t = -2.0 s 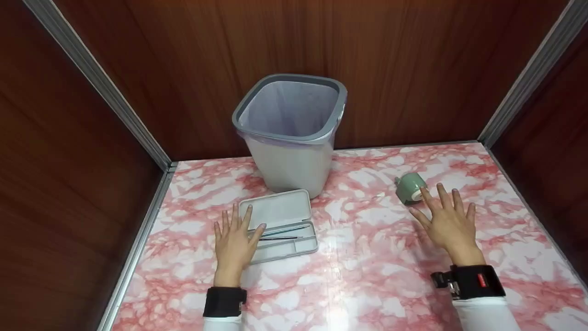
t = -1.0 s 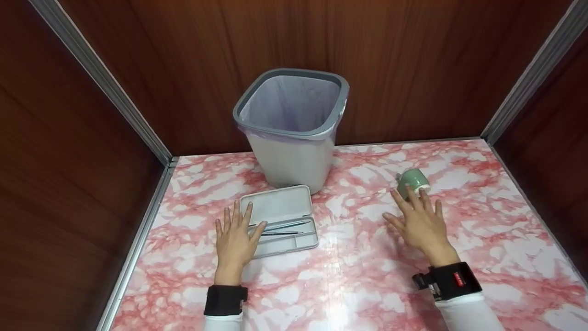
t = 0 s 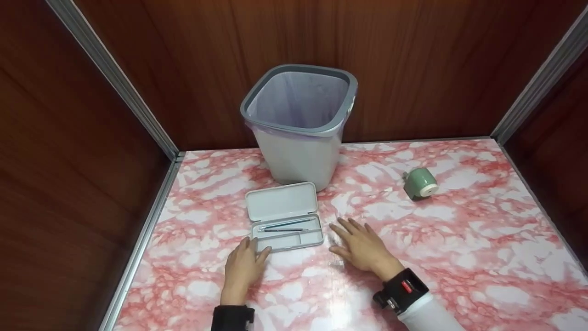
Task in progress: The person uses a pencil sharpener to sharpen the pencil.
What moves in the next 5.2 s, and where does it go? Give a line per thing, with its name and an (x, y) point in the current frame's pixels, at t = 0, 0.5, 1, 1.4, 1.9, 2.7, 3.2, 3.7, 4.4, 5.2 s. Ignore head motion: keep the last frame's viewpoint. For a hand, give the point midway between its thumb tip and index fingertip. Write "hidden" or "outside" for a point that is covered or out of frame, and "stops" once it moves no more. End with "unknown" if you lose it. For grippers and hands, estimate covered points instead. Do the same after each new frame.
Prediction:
open gray pencil case: (284, 218) (284, 218) (286, 217) (295, 219) (301, 222) stops
dark pencil: (286, 230) (286, 230) (288, 230) (297, 231) (301, 235) (301, 236) (302, 236) (302, 236) (301, 237) (301, 233)
left hand: (268, 239) (268, 239) (270, 240) (277, 240) (281, 245) (280, 243) (291, 230) (299, 231) stops
right hand: (335, 232) (323, 241) (325, 245) (334, 249) (340, 252) (339, 255) (346, 240) (394, 194) (414, 180) (420, 185)

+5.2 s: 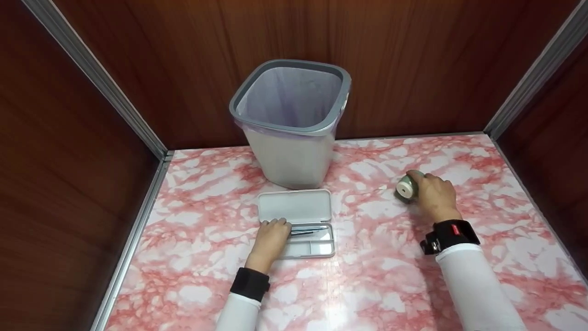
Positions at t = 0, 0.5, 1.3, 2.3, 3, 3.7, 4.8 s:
green crank pencil sharpener: (410, 188) (410, 190) (370, 219) (354, 234) stops
dark pencil: (295, 234) (294, 230) (305, 231) (320, 236) (320, 237) (323, 235) (329, 233)
left hand: (291, 229) (291, 228) (304, 230) (321, 234) (321, 237) (323, 237) (331, 231)
right hand: (415, 183) (410, 187) (369, 218) (353, 231) stops

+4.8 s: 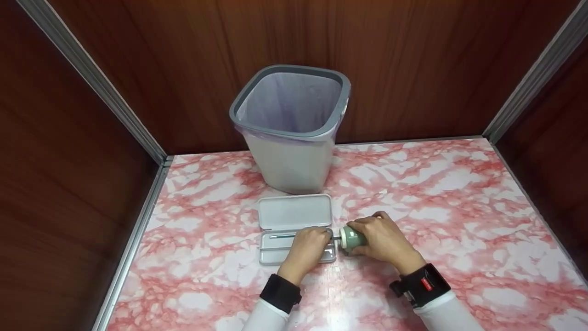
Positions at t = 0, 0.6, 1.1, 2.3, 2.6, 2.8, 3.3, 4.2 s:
left hand: (332, 236) (334, 234) (334, 234) (368, 233) stops
right hand: (354, 238) (355, 235) (355, 234) (381, 222) (382, 222) (383, 221) (380, 217) (376, 223)

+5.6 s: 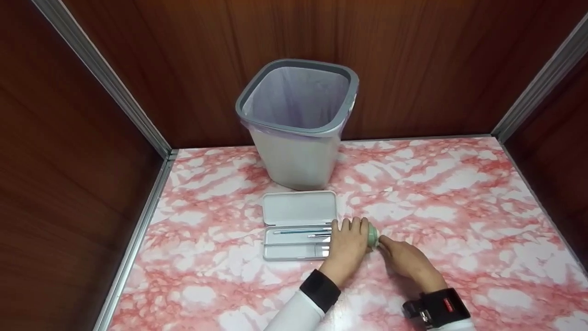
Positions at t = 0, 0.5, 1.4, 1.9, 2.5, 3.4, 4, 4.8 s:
right hand: (382, 243) (383, 248) (386, 250) (389, 243) (390, 236) (390, 225) (387, 217) (382, 211)

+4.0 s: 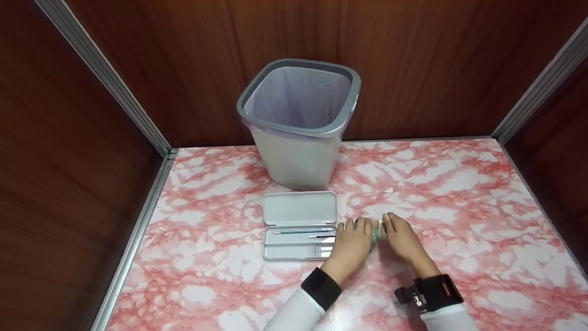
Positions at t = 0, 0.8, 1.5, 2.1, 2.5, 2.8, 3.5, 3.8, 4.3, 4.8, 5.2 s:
right hand: (388, 218) (383, 212) (380, 225) (382, 228) (381, 242) (382, 245) (386, 248) (389, 247) (390, 240) (389, 228) (388, 222)

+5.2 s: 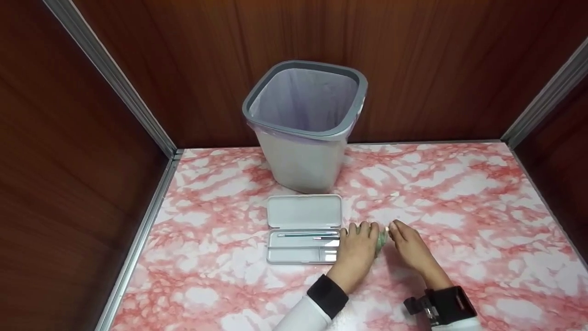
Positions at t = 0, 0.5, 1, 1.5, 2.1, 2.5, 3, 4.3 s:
right hand: (394, 227) (392, 222) (390, 221) (389, 220) (387, 234) (389, 248) (392, 250) (387, 223)

